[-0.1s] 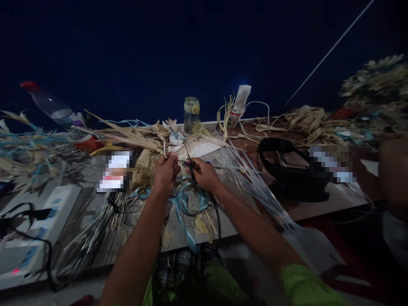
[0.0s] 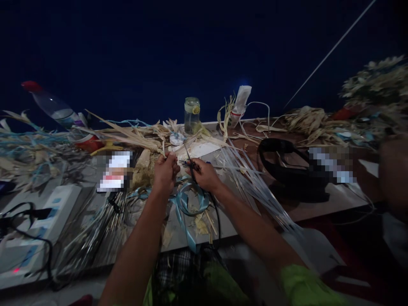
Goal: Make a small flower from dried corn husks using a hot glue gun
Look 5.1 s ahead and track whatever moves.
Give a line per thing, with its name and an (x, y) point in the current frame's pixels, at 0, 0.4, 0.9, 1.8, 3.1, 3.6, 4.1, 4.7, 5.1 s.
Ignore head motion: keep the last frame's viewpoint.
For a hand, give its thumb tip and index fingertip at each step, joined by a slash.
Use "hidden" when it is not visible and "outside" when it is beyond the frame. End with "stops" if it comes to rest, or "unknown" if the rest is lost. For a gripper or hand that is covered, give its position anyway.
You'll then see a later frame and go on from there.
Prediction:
black-handled scissors: (191, 164) (188, 168) (186, 170) (186, 174) (184, 175) hidden hidden hidden hidden
small pale corn husk flower piece: (164, 153) (157, 155) (155, 155) (158, 153) (166, 151) (172, 152) (178, 154) (193, 160) (195, 162)
left hand: (176, 153)/(171, 157) (167, 149)/(163, 157) (164, 149)/(160, 157) (168, 151)/(165, 154) (175, 153)/(174, 154) (181, 155)/(180, 156) (189, 159)/(185, 154) (197, 165)/(192, 154) (198, 164)/(196, 161)
right hand: (189, 170)/(187, 165) (185, 175)/(184, 171) (184, 178)/(185, 175) (183, 182)/(185, 167) (184, 194)/(176, 191) (186, 166)/(186, 167) (197, 158)/(197, 163) (204, 154)/(203, 160) (202, 155)/(201, 160)

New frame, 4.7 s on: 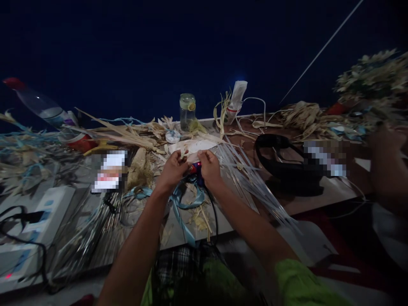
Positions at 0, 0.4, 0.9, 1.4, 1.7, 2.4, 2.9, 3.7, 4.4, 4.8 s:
left hand: (193, 163)/(188, 152) (194, 162)/(192, 159) (187, 157)/(181, 158) (192, 161)/(188, 162) (193, 161)/(187, 162) (192, 162)/(187, 163) (192, 163)/(189, 165) (186, 160)/(182, 166) (182, 156)/(184, 154) (187, 160)/(188, 159)
right hand: (200, 151)/(199, 157) (198, 152)/(197, 158) (196, 154)/(192, 155) (191, 156)/(196, 160) (191, 158)/(194, 160) (189, 161)/(194, 165) (189, 161)/(194, 164) (196, 160)/(199, 165) (197, 157)/(200, 155) (194, 161)/(196, 162)

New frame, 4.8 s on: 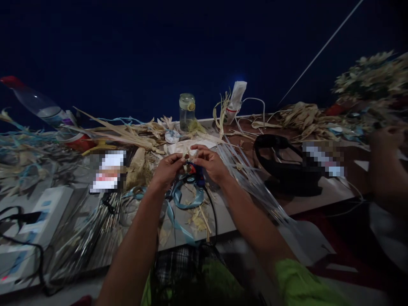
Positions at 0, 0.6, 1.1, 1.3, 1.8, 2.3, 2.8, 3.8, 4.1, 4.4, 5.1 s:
left hand: (187, 160)/(188, 159) (185, 159)/(188, 156) (190, 163)/(186, 160) (190, 164)/(187, 159) stops
right hand: (194, 161)/(196, 162) (201, 152)/(200, 152) (194, 156)/(197, 157) (194, 156)/(199, 159) (193, 156)/(200, 159) (192, 158)/(195, 160) stops

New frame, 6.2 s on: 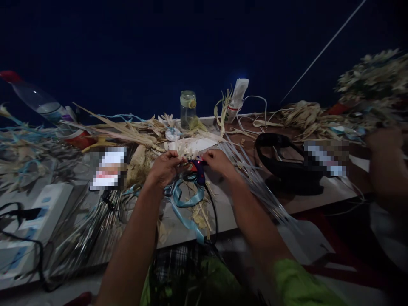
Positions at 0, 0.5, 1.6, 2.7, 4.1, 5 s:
small pale corn husk flower piece: (183, 156) (180, 153) (177, 150) (175, 156) (178, 156) (172, 151)
blue hot glue gun: (199, 166) (200, 164) (215, 145) (195, 153) (199, 151) (207, 145)
left hand: (184, 158)/(177, 156) (184, 157)/(177, 155) (180, 155)/(173, 153) (171, 153)/(165, 153) stops
right hand: (201, 155)/(205, 161) (192, 172)/(204, 171) (205, 149)/(201, 145) (193, 159)/(190, 161) (195, 160)/(191, 160) (201, 151)/(197, 154)

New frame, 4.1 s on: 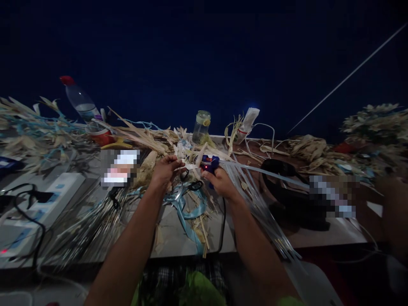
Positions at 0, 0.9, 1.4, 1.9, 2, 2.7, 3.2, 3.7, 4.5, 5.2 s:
small pale corn husk flower piece: (188, 166) (183, 161) (190, 163) (190, 165) (190, 164) (195, 166) (193, 168) (197, 168) (195, 167) (193, 167)
blue hot glue gun: (210, 164) (218, 160) (212, 167) (206, 172) (205, 173) (209, 172) stops
left hand: (183, 161)/(176, 160) (184, 161)/(177, 160) (192, 165)/(185, 163) (192, 168)/(186, 165) (192, 168)/(186, 165) (197, 170)/(190, 167) (193, 169)/(191, 167) (193, 170)/(196, 170) (198, 171)/(199, 165) (194, 168)/(193, 168)
right hand: (204, 172)/(199, 172) (210, 165)/(206, 167) (212, 163)/(210, 165) unknown

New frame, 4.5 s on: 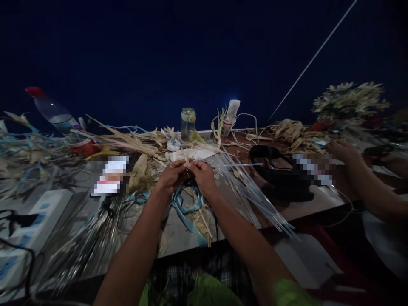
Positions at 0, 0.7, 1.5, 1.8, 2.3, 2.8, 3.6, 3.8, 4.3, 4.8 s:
right hand: (188, 164)/(188, 167) (185, 173)/(187, 178) (188, 169)/(188, 174) (191, 168)/(192, 171) (188, 172)/(189, 175) (189, 172)/(191, 176) (189, 169)/(191, 171) (189, 169)/(191, 171) (186, 174)/(188, 175) (185, 174)/(187, 176)

